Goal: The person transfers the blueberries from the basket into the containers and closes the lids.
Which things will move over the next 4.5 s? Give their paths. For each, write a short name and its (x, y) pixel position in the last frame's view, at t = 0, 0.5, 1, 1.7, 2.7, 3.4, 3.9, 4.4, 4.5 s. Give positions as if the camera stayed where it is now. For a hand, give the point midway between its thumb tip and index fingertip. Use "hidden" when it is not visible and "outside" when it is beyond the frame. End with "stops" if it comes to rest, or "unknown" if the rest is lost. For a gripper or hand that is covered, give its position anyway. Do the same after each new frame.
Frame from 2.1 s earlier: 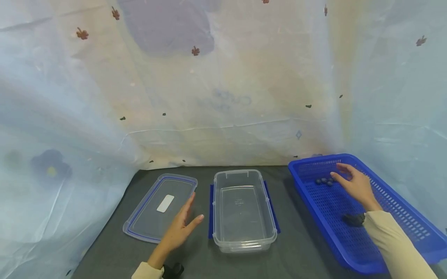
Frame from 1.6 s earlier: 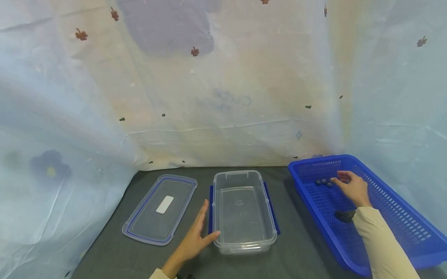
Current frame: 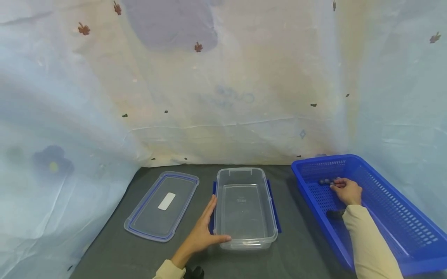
blueberry: (332, 184) (333, 180) (335, 162) (307, 144) (244, 160) (234, 175) (236, 185) stops
left hand: (220, 217) (221, 214) (222, 213) (225, 211) (229, 210) unknown
right hand: (333, 185) (335, 181) (335, 163) (306, 146) (241, 161) (231, 176) (233, 186) stops

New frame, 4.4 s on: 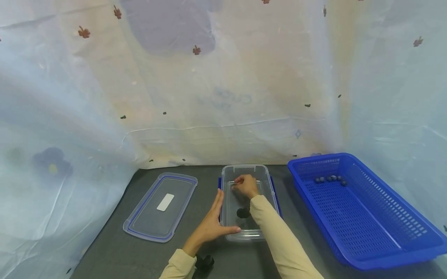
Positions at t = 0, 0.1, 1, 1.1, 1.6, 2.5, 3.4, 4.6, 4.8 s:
right hand: (232, 186) (231, 183) (241, 165) (247, 163) (274, 157) (321, 160) (324, 180) (322, 180) (323, 174)

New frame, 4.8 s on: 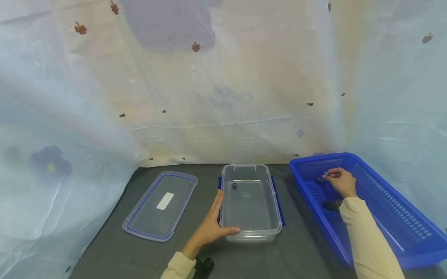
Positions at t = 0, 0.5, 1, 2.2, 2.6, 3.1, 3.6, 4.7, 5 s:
blueberry: (325, 174) (327, 163) (315, 155) (251, 161) (240, 169) (241, 180) (240, 185) stops
right hand: (326, 175) (326, 165) (313, 156) (249, 162) (238, 171) (239, 182) (238, 186) (249, 154) (270, 146)

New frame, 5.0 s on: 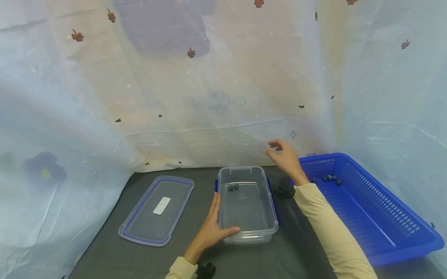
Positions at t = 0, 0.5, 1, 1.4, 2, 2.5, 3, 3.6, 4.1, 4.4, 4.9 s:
blueberry: (314, 181) (314, 181) (314, 181) (314, 181) (314, 181) (313, 180) (316, 173) (311, 155) (285, 153) (264, 160) (235, 176)
right hand: (265, 147) (303, 147) (318, 159) (320, 169) (316, 181) (314, 182) (316, 174) (309, 156) (283, 154) (261, 162) (232, 178)

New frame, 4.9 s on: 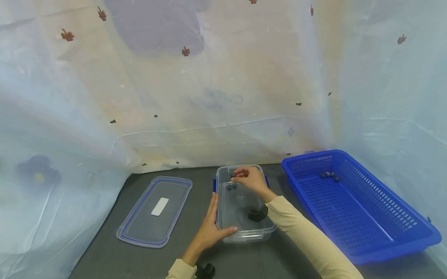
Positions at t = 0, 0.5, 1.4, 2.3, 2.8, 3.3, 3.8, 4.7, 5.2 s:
blueberry: (233, 176) (230, 184) (232, 190) stops
right hand: (230, 177) (228, 186) (231, 193) (232, 172) (253, 154) (282, 151) (311, 152) (335, 169) (335, 177)

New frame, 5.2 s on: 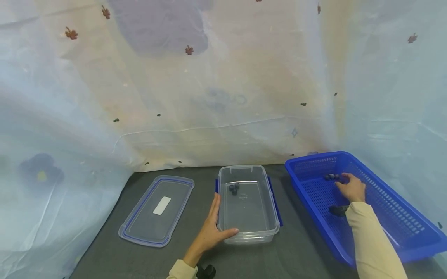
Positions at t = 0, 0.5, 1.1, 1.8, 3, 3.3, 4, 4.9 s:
blueberry: (342, 181) (338, 182) (336, 178) (326, 156) (254, 158) (243, 167) (243, 178) (244, 185)
right hand: (339, 179) (336, 183) (336, 179) (323, 155) (251, 159) (240, 168) (240, 180) (242, 183)

